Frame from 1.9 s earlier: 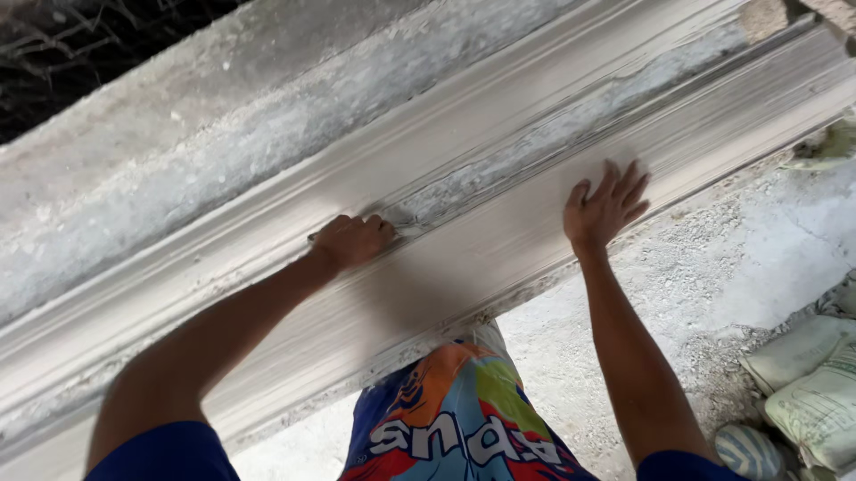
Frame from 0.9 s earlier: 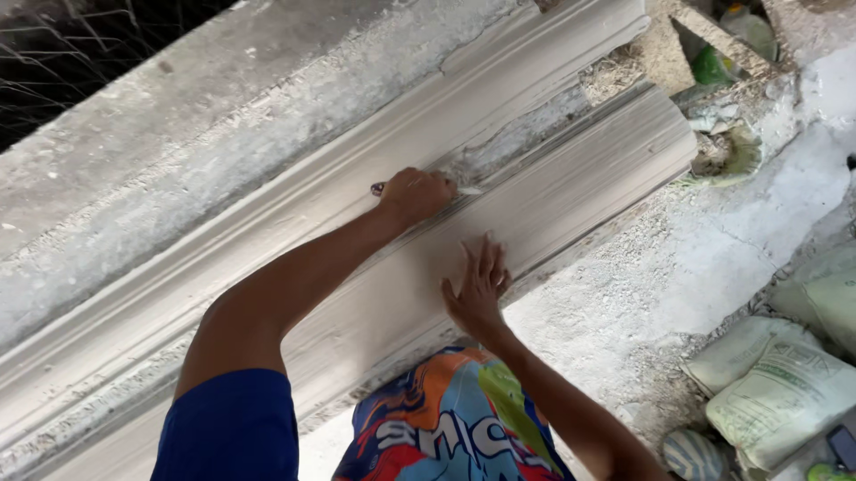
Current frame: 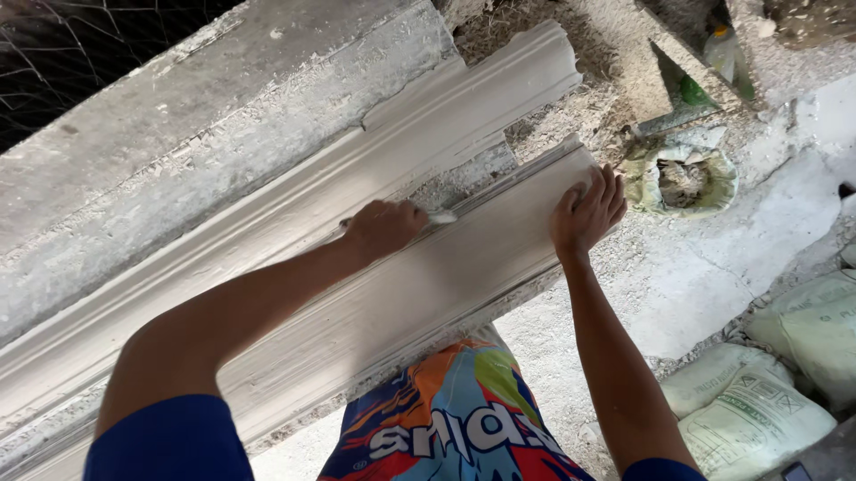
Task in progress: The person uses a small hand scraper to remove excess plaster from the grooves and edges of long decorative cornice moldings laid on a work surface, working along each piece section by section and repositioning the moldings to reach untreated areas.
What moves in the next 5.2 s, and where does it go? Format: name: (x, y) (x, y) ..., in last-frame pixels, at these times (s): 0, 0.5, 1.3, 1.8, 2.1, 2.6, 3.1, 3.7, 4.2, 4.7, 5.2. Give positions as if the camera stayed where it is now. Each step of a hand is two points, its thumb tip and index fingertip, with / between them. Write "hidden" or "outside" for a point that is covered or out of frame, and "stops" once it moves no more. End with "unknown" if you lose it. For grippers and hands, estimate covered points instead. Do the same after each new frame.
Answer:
small metal hand scraper with patterned handle: (412, 220) (474, 176) (532, 148) (554, 97) (447, 28) (385, 67) (410, 55) (398, 284) (240, 422) outside outside
left hand: (415, 221)/(414, 213) (474, 178)/(472, 177) (536, 148)/(534, 155) (566, 97)/(539, 75) (471, 16)/(465, 32) (400, 58)/(382, 66) (412, 62)/(418, 50) (397, 313)/(389, 285) (263, 441)/(241, 428) outside outside
right hand: (579, 179)/(596, 160) (576, 175)/(590, 156) (575, 185)/(593, 164) (575, 194)/(590, 172) (575, 195)/(588, 173) (572, 199)/(584, 178) (571, 200)/(584, 179) (575, 182)/(585, 165) (399, 248)/(389, 231) outside outside

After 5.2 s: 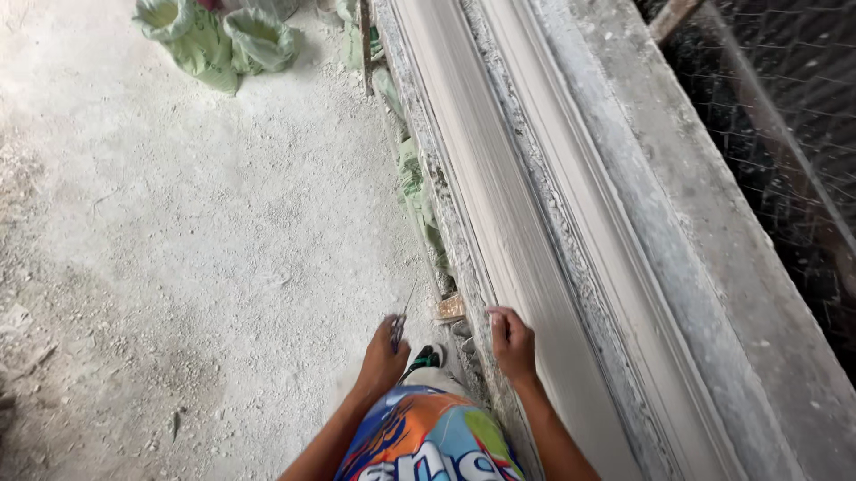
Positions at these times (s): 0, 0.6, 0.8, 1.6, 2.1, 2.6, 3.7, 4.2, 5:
small metal hand scraper with patterned handle: (401, 321) (428, 157) (431, 165) (411, 116) (406, 86) (393, 49) (382, 141) (416, 136) (456, 249)
left hand: (404, 341)/(395, 314) (435, 183)/(420, 162) (436, 185)/(427, 167) (414, 135)/(405, 122) (406, 99)/(396, 81) (390, 60)/(388, 60) (363, 151)/(373, 134) (394, 127)/(410, 138) (434, 245)/(444, 246)
right hand: (496, 314)/(491, 308) (470, 183)/(475, 165) (467, 159)/(474, 141) (461, 159)/(474, 142) (458, 144)/(469, 122) (457, 141)/(468, 120) (447, 235)/(469, 222) (444, 260)/(475, 264) (384, 311)/(399, 322)

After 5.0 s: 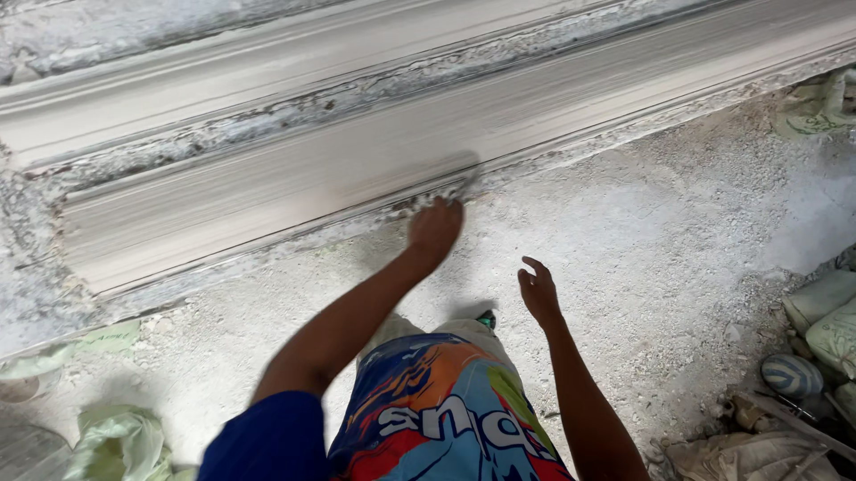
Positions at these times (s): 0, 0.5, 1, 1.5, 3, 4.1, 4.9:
small metal hand scraper with patterned handle: (455, 192) (493, 174) (591, 145) (568, 158) (587, 140) (693, 115) (748, 94)
left hand: (451, 217)/(450, 205) (493, 185)/(495, 178) (582, 163)/(580, 155) (561, 177)/(562, 163) (582, 154)/(575, 148) (689, 130)/(683, 121) (749, 109)/(740, 107)
right hand: (516, 264)/(521, 247) (597, 252)/(595, 239) (621, 223)/(618, 211) (647, 235)/(643, 227) (731, 213)/(720, 208) (737, 172)/(728, 166) (776, 177)/(761, 172)

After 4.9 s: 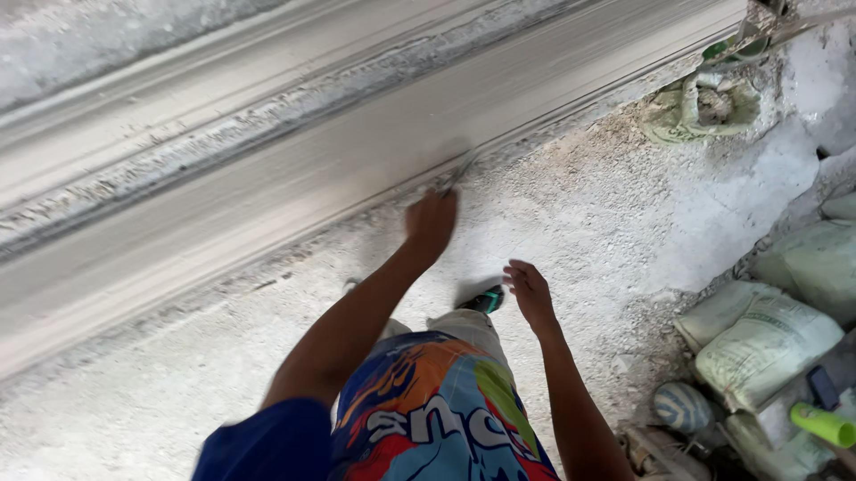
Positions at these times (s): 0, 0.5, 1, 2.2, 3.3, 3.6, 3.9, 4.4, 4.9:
small metal hand scraper with patterned handle: (451, 180) (381, 205) (414, 189) (524, 153) (599, 106) (553, 129) (673, 74) (668, 75) (678, 82)
left hand: (453, 198)/(448, 195) (386, 222)/(391, 208) (419, 209)/(409, 202) (518, 173)/(520, 162) (598, 123)/(599, 110) (558, 147)/(556, 135) (670, 93)/(665, 85) (663, 100)/(656, 94) (676, 99)/(671, 97)
right hand: (512, 265)/(506, 255) (578, 216)/(569, 208) (604, 226)/(594, 219) (626, 196)/(617, 187) (680, 115)/(665, 113) (709, 122)/(694, 120) (700, 115)/(685, 113) (733, 143)/(718, 138) (749, 135)/(733, 133)

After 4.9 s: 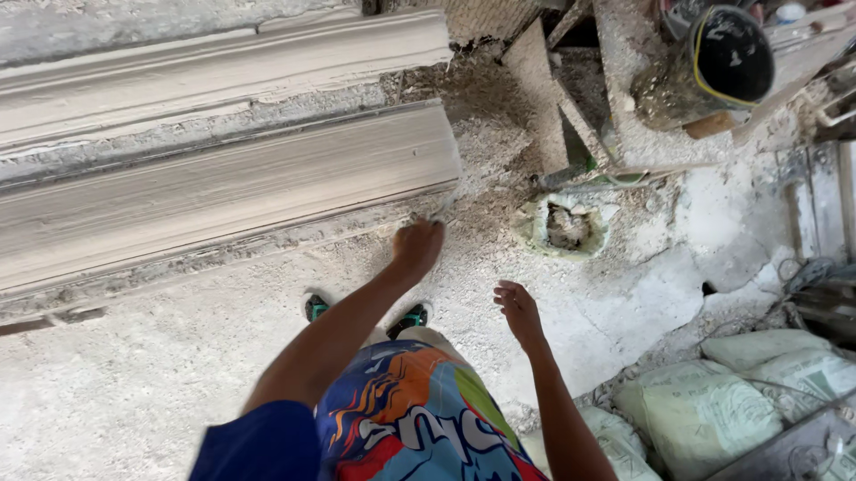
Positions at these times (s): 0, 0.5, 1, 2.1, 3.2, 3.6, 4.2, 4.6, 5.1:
small metal hand scraper with patterned handle: (431, 218) (399, 252) (327, 261) outside outside outside outside outside outside
left hand: (426, 235)/(423, 232) (411, 262)/(425, 242) (336, 255)/(348, 256) outside outside outside outside outside outside
right hand: (505, 285)/(499, 277) (512, 287)/(506, 279) (460, 256)/(454, 251) (93, 412)/(96, 408) outside outside outside outside outside

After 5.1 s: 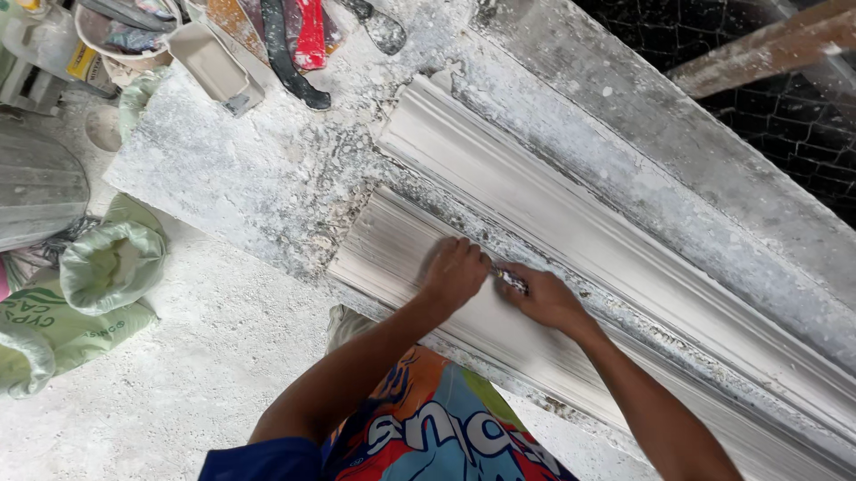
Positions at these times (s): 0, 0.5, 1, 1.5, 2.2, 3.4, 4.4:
small metal hand scraper with patterned handle: (498, 274) (464, 257) (451, 251) (436, 243) (414, 225) (441, 224) (395, 214)
left hand: (472, 272)/(470, 261) (437, 250)/(433, 246) (429, 245)/(425, 233) (409, 245)/(407, 228) (389, 222)/(387, 203) (391, 234)/(395, 217) (378, 226)/(382, 216)
right hand: (496, 284)/(492, 260) (462, 270)/(464, 248) (450, 267)/(449, 240) (437, 254)/(430, 229) (422, 243)/(415, 218) (445, 228)/(453, 237) (504, 312)/(509, 289)

